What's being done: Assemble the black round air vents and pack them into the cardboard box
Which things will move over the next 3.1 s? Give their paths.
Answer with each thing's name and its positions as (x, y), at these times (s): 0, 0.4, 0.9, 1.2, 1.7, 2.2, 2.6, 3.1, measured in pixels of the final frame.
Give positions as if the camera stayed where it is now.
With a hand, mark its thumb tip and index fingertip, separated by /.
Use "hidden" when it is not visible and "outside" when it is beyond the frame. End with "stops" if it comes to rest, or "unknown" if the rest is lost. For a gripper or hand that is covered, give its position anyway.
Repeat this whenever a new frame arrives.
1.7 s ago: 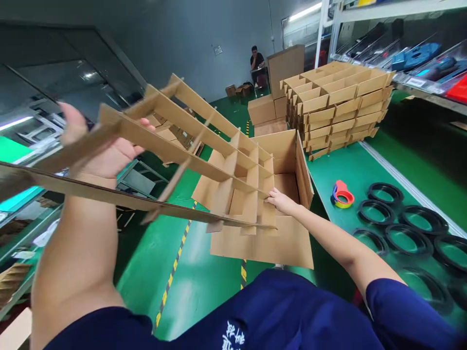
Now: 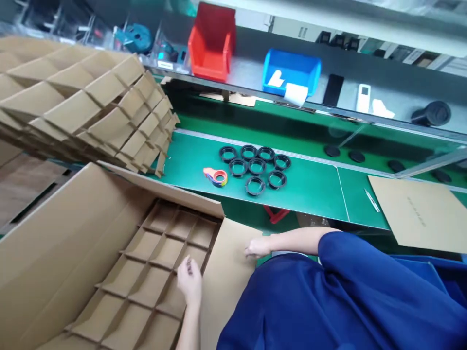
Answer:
black plastic vent ring: (282, 162) (282, 162) (282, 162) (280, 159) (299, 164) stops
black round louvered vent cover: (332, 152) (332, 152) (332, 152) (332, 152) (322, 146) (319, 162) (319, 172) (317, 170)
left hand: (191, 262)/(188, 257) (280, 223)/(281, 220) (297, 185)/(294, 176) (291, 171)/(286, 162) (311, 168)/(308, 164) (307, 156)/(319, 158) (305, 164)/(319, 166) (299, 161)/(316, 164)
right hand: (252, 258)/(246, 261) (297, 225)/(291, 225) (327, 201)/(323, 202) (330, 161)/(330, 162) (322, 148)/(325, 150) (333, 159)/(326, 161) (328, 164)/(317, 168) (335, 153)/(317, 159)

